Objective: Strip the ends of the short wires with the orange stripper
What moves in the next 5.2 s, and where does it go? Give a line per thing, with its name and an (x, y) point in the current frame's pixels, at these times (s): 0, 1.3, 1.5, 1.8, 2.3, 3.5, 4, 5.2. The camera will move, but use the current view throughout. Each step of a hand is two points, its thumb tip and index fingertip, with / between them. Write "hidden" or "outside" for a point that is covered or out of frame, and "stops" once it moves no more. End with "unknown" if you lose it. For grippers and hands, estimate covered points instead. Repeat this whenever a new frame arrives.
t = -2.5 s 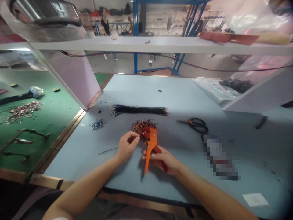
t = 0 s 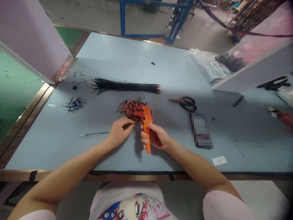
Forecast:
orange and red wire stripper: (147, 122) (149, 120) (145, 124) (144, 125) (143, 127) (147, 124) (145, 125) (144, 127)
short black wire with blue tip: (108, 133) (102, 127) (101, 127) (101, 126) stops
left hand: (134, 124)/(135, 124) (126, 116)/(127, 116) (126, 117)/(128, 116) (126, 117)/(128, 116) (127, 119)/(129, 118) stops
right hand: (147, 123)/(142, 128) (150, 129)/(143, 124) (144, 135)/(140, 130) (141, 136)/(140, 134) (139, 138)/(140, 137) (143, 134)/(142, 132) (143, 135)/(141, 132) (143, 140)/(140, 135)

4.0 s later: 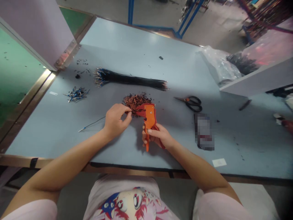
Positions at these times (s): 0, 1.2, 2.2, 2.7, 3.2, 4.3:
orange and red wire stripper: (150, 121) (149, 123) (149, 124) (150, 122) (151, 122) (135, 140)
short black wire with blue tip: (105, 117) (104, 117) (105, 118) (105, 119) (97, 114) (95, 109)
left hand: (130, 113)/(131, 113) (131, 114)/(133, 115) (132, 115)/(133, 116) (132, 115)/(132, 117) (124, 106)/(125, 105) (125, 111)/(126, 112)
right hand: (147, 131)/(145, 128) (147, 136)/(144, 131) (145, 135)/(145, 133) (147, 132)/(146, 132) (150, 132)/(145, 130) (156, 122)/(152, 122)

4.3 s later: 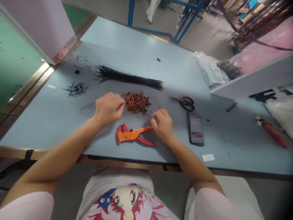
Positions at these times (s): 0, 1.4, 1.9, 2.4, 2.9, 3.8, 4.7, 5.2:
short black wire with blue tip: (95, 103) (126, 105) (121, 117) (117, 123) (117, 122) (117, 123) (115, 124) (112, 124)
left hand: (124, 106)/(125, 108) (124, 109)/(129, 110) (99, 114)/(100, 116) (89, 121)/(94, 122) (86, 122)/(94, 121) (88, 121)/(92, 120) (101, 129)/(105, 128) (95, 127)/(95, 128)
right hand: (153, 118)/(149, 118) (156, 113)/(151, 114) (149, 121)/(146, 124) (143, 125)/(140, 128) (144, 124)/(141, 127) (145, 124)/(142, 126) (126, 131)/(121, 124) (135, 121)/(133, 118)

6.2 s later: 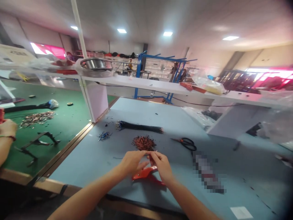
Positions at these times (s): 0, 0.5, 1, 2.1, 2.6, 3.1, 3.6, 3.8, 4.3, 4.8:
orange and red wire stripper: (146, 174) (146, 174) (142, 167) (153, 154) (154, 158) (154, 158) (154, 157) (155, 156) (159, 146) (156, 150)
short black wire with blue tip: (128, 156) (120, 148) (113, 146) (129, 154) (131, 157) (131, 158) (131, 159) (130, 159) (123, 151) (123, 149)
left hand: (148, 163)/(149, 154) (139, 146)/(141, 146) (130, 137)/(131, 136) (144, 153)/(145, 154) (148, 157)/(150, 158) (147, 159)/(151, 159) (147, 159)/(151, 159) (147, 158)/(150, 159) (140, 151)/(142, 151) (139, 146)/(140, 146)
right hand: (150, 152)/(145, 154) (158, 151)/(153, 152) (143, 173)/(143, 162) (153, 160)/(148, 156) (154, 160)/(151, 163) (154, 159)/(153, 165) (153, 158)/(153, 166) (153, 156)/(154, 164) (164, 155)/(155, 147) (157, 163)/(151, 152)

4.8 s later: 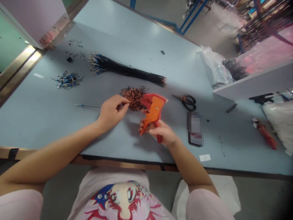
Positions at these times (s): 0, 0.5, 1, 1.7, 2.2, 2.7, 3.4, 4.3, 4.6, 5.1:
orange and red wire stripper: (153, 114) (147, 115) (145, 117) (148, 118) (148, 119) (154, 116) (152, 114) (148, 118) stops
short black wire with blue tip: (100, 108) (98, 105) (100, 104) (100, 104) (101, 105) (99, 105) (101, 104) (101, 100) (100, 102) (103, 103)
left hand: (127, 104)/(129, 104) (127, 105)/(129, 105) (128, 107)/(130, 108) (128, 107)/(130, 108) (129, 109)/(130, 111) (128, 107)/(130, 107) (128, 107)/(129, 108) (127, 105)/(129, 104) (128, 106)/(130, 106) (130, 108)/(131, 108)
right hand: (151, 132)/(145, 115) (147, 130)/(143, 118) (146, 131)/(139, 121) (148, 127)/(140, 124) (145, 129)/(143, 131) (158, 128)/(146, 126) (158, 126)/(145, 122) (149, 129)/(140, 122) (151, 130)/(140, 122) (152, 129)/(140, 126)

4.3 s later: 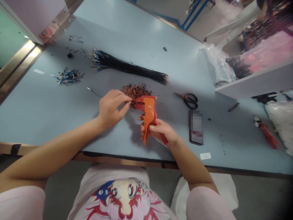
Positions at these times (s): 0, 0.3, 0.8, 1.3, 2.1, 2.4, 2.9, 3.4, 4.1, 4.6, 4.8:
orange and red wire stripper: (149, 116) (151, 115) (151, 116) (151, 117) (152, 116) (163, 111) (162, 119) (149, 125) (158, 105) (161, 111) (154, 114)
short black wire with blue tip: (102, 97) (101, 99) (104, 100) (105, 101) (105, 104) (102, 103) (114, 115) (115, 114) (98, 107) stops
left hand: (129, 102)/(131, 102) (130, 103)/(131, 103) (131, 105)/(132, 106) (132, 107)/(133, 108) (131, 107)/(132, 108) (130, 107)/(132, 107) (139, 125)/(137, 126) (139, 125)/(136, 126) (128, 104)/(129, 104) (129, 103)/(130, 103) (128, 100)/(130, 100)
right hand: (150, 127)/(141, 119) (152, 127)/(142, 120) (153, 127)/(142, 123) (151, 127)/(143, 127) (152, 127)/(147, 128) (159, 123)/(153, 116) (148, 128)/(151, 122) (148, 132)/(148, 125) (154, 113)/(158, 105) (153, 122)/(151, 109) (151, 125)/(145, 115)

